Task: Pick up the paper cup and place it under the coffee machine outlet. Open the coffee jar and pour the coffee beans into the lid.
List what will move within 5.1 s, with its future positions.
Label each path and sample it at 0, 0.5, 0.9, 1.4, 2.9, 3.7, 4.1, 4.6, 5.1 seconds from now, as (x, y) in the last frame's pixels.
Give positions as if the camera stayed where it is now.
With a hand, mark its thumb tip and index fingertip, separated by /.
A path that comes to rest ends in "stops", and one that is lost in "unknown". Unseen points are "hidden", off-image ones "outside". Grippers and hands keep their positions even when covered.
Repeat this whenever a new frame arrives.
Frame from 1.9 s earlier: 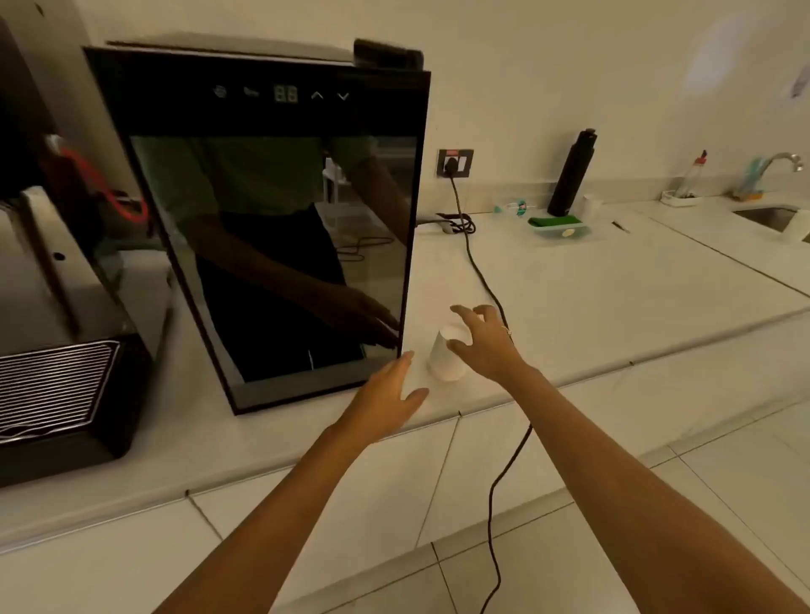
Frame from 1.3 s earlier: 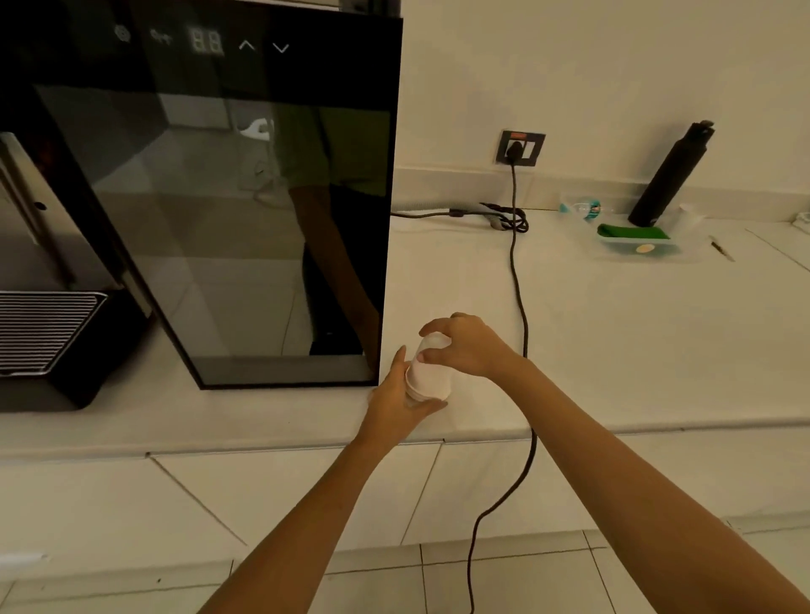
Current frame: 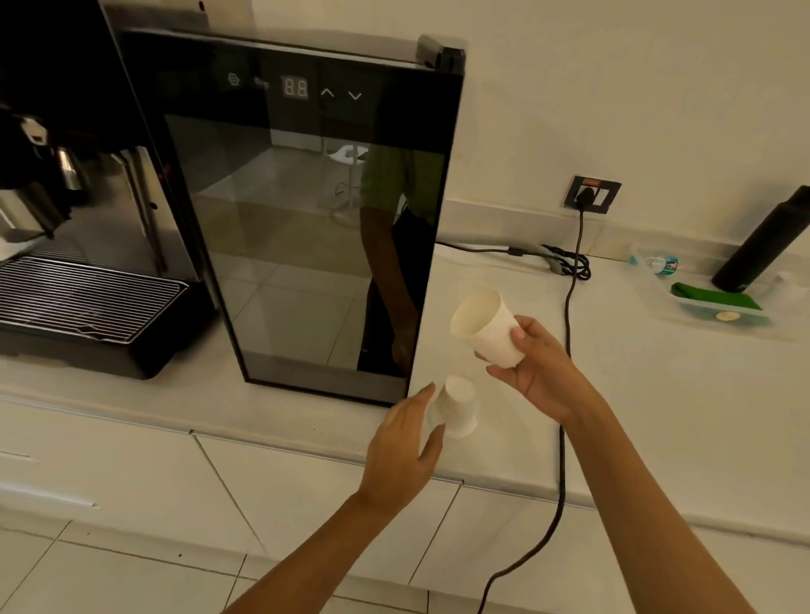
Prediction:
white paper cup: (489, 329) (89, 400) outside outside outside hidden hidden hidden hidden
left hand: (445, 423)/(434, 385) (73, 404)/(113, 365) outside outside outside outside outside outside outside
right hand: (508, 336)/(497, 328) (149, 397)/(171, 378) outside outside/(16, 277) outside outside outside outside outside

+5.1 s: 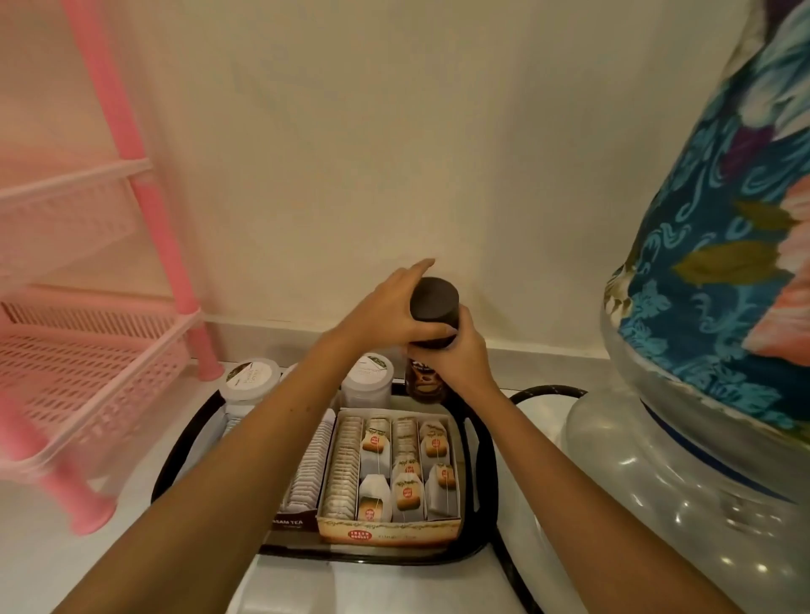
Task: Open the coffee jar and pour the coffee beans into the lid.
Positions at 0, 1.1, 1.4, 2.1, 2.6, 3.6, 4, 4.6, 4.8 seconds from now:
glass coffee jar: (429, 367) outside outside outside hidden outside outside outside outside
dark round jar lid: (434, 305) (571, 561) outside hidden outside outside outside outside outside
left hand: (454, 328)/(436, 256) (630, 589)/(487, 599) outside/(638, 487) unknown
right hand: (404, 345)/(436, 306) outside/(556, 514) outside unknown

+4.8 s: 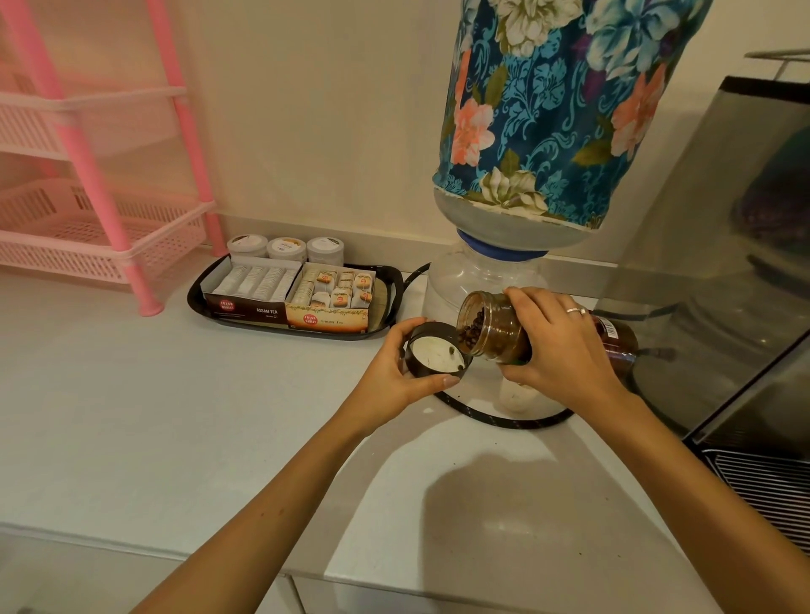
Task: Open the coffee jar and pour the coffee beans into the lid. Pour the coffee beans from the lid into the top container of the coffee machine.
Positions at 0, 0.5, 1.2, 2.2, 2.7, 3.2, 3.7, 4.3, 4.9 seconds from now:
glass coffee jar: (538, 335) (538, 334) (491, 335) (495, 342) (462, 373) (451, 390) (448, 392) (431, 395) (431, 395)
dark round jar lid: (437, 353) (434, 354) (393, 355) (399, 356) (377, 356) (369, 365) (370, 344) (664, 165) outside
left hand: (452, 382)/(428, 322) (449, 384)/(426, 323) (410, 380)/(386, 321) (414, 382)/(391, 325) (392, 379)/(368, 327) (386, 389)/(361, 338) (387, 359)/(362, 312) (770, 136)/(651, 131) unknown
right hand: (499, 369)/(507, 292) (495, 367)/(506, 291) (450, 365)/(468, 290) (454, 367)/(477, 294) (428, 365)/(480, 325) (418, 380)/(467, 343) (412, 396)/(479, 337) outside unknown

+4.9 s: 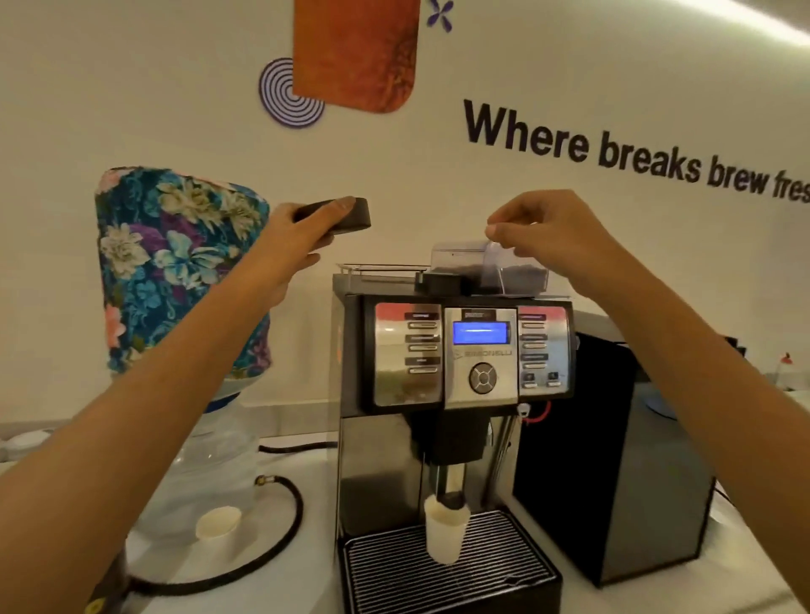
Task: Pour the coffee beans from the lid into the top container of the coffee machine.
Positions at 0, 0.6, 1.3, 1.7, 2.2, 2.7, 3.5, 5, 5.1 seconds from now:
dark round jar lid: (337, 216) (406, 221) (417, 223) (424, 227) (379, 211) (380, 211) (445, 191) (487, 206) (478, 196)
clear plastic hopper lid: (487, 246) (487, 246) (505, 243) (503, 238) (449, 228) (429, 258) stops
left hand: (354, 199)/(343, 209) (422, 211)/(404, 219) (436, 216)/(409, 221) (446, 222)/(409, 222) (394, 204)/(367, 205) (395, 205)/(368, 204) (455, 181)/(442, 195) (442, 235)/(423, 230) (456, 218)/(422, 207)
right hand: (490, 227)/(489, 222) (504, 221)/(499, 219) (489, 244)/(479, 247) (490, 240)/(481, 244) (431, 221)/(421, 222) (423, 249)/(412, 261) (456, 192)/(442, 198) (483, 224)/(484, 190) (473, 205)/(479, 186)

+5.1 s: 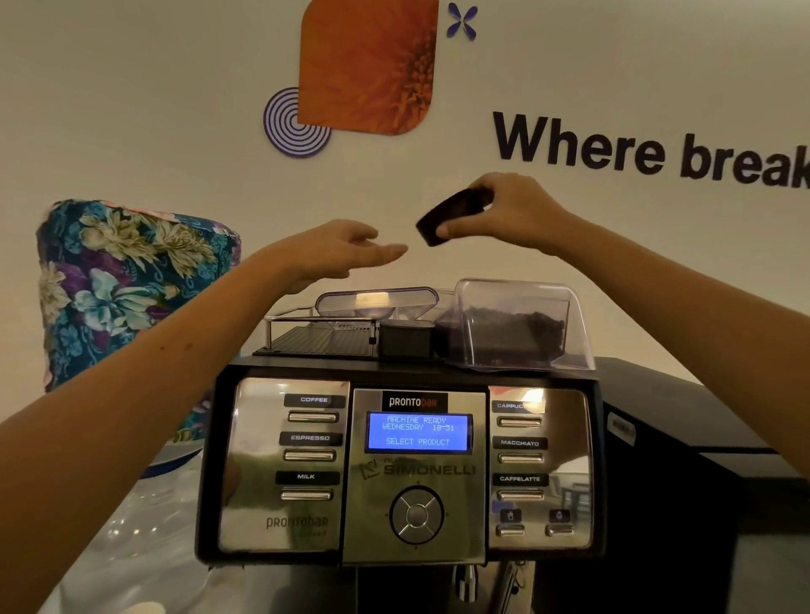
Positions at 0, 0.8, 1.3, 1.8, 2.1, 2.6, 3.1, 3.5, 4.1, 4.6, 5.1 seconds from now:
dark round jar lid: (453, 215) (299, 232) (288, 234) (340, 242) (364, 255) (365, 266) (362, 267) (356, 249) (178, 246) outside outside
clear plastic hopper lid: (376, 301) (388, 302) (396, 291) (497, 252) (496, 275) (498, 281) (497, 281) (496, 273) stops
left hand: (405, 246)/(382, 234) (307, 227)/(295, 225) (296, 229)/(285, 226) (350, 242)/(332, 234) (374, 256)/(354, 248) (372, 266)/(355, 259) (370, 270)/(350, 256) (368, 252)/(339, 239) (170, 248)/(198, 244) outside outside
right hand: (440, 228)/(461, 203) (372, 296)/(354, 296) (376, 286)/(362, 291) (479, 245)/(461, 243) (482, 272)/(462, 271) (485, 280)/(462, 282) (481, 281)/(464, 283) (454, 264)/(446, 260) (175, 253)/(215, 216) outside outside

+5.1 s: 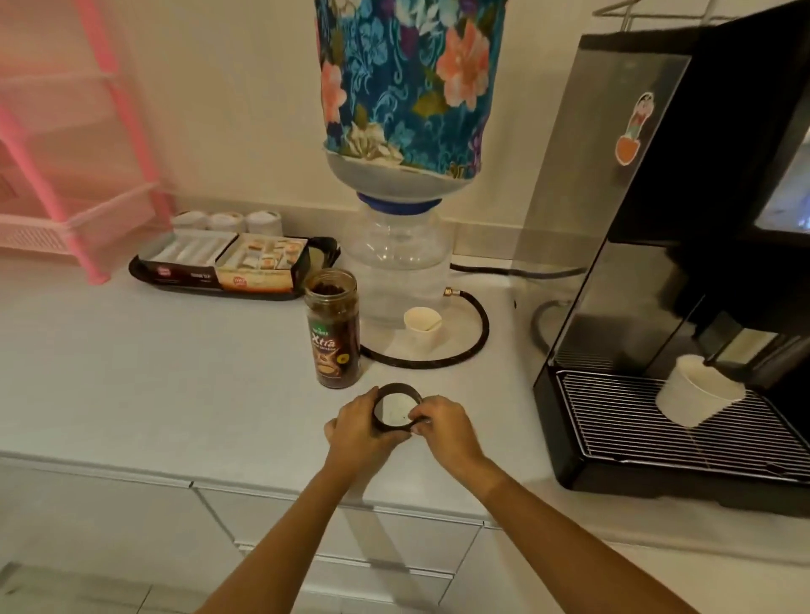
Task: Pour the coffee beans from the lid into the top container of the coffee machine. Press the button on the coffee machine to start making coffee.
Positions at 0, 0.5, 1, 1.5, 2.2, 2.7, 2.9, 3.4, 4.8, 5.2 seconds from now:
left hand: (414, 426)/(388, 390) (405, 420)/(370, 386) (593, 298)/(555, 253) outside/(808, 75) outside/(787, 85) outside/(788, 90) outside/(767, 167) (656, 521)/(651, 474) (613, 554)/(598, 500) (599, 546)/(599, 501)
right hand: (413, 428)/(409, 418) (418, 420)/(413, 385) (656, 312)/(628, 286) outside (788, 256)/outside (801, 263)/outside outside (729, 536)/(729, 511) (700, 556)/(696, 500) (710, 551)/(694, 503)

